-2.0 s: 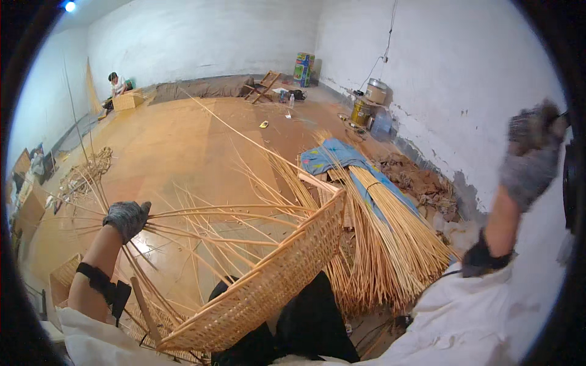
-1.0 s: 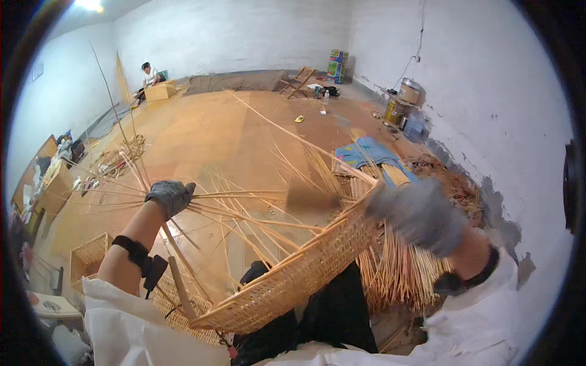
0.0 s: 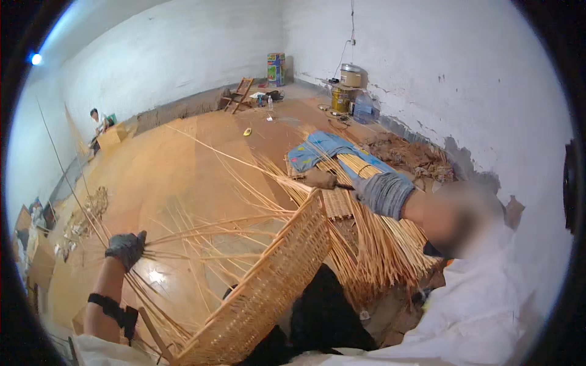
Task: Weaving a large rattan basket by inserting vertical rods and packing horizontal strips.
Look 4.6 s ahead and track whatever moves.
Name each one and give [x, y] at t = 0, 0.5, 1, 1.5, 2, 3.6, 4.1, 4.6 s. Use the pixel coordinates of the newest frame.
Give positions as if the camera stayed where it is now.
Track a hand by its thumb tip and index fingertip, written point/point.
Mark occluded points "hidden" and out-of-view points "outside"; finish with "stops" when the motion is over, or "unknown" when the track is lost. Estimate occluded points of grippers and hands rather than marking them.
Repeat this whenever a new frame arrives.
unfinished rattan basket with upright rods: [266, 288] [265, 281] [260, 275] [273, 287] [271, 291] [249, 274] [252, 273] [237, 277]
wooden mallet: [326, 180] [336, 163] [309, 198] [288, 166] [288, 170] [326, 263] [347, 268] hidden
left hand: [142, 239]/[136, 240] [168, 235]/[165, 236] [275, 226]/[266, 219] [315, 225]/[309, 217] [317, 235]/[310, 226] [217, 251]/[208, 233] [225, 267]/[198, 237] [167, 330]/[166, 322]
right hand: [371, 168]/[367, 161] [336, 192]/[333, 194] [311, 217]/[303, 219] [277, 182]/[275, 189] [276, 194]/[274, 198] [371, 267]/[377, 265] [342, 291]/[344, 291] [314, 213]/[311, 210]

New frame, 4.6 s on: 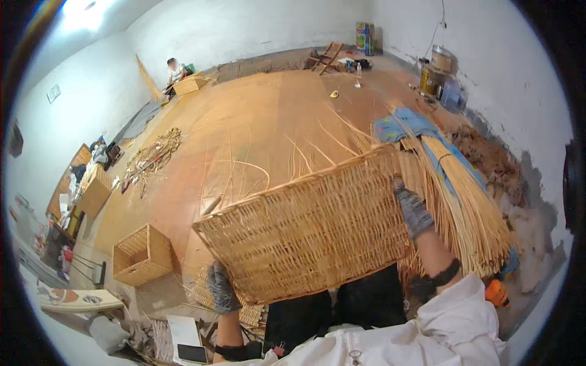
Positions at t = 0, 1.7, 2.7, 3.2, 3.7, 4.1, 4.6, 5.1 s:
unfinished rattan basket with upright rods: [307, 231] [326, 268] [335, 273] [352, 269] [355, 264] [341, 268] stops
left hand: [216, 269]/[218, 261] [229, 282]/[240, 265] [272, 284]/[280, 277] [366, 312]/[372, 290] [407, 283]/[406, 271] [401, 274]/[392, 265] [400, 275]/[399, 267] [302, 267]/[315, 274]
right hand: [398, 185]/[395, 182] [435, 266]/[431, 260] [413, 269]/[408, 263] [410, 242]/[412, 230] [410, 242]/[412, 249] [399, 230]/[398, 236] [403, 233]/[403, 236] [417, 235]/[416, 238]

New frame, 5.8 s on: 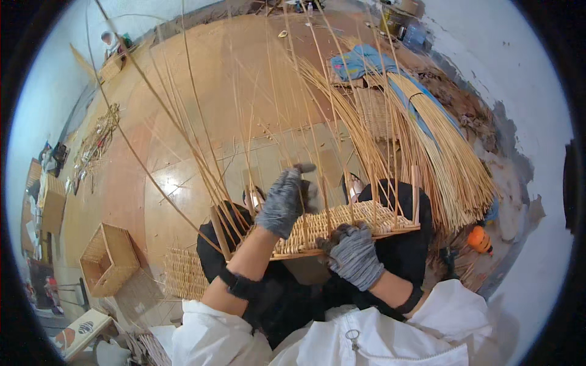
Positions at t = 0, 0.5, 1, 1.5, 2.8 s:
unfinished rattan basket with upright rods: [319, 229] [324, 225] [328, 224] [335, 223] [310, 230]
left hand: [290, 172]/[299, 177] [283, 157]/[293, 148] [312, 175]/[318, 150] [315, 235]/[319, 213] [341, 248]/[339, 231]
right hand: [328, 255]/[327, 238] [330, 261]/[327, 246] [324, 253]/[338, 219] [335, 244]/[335, 222] [304, 168]/[303, 171]

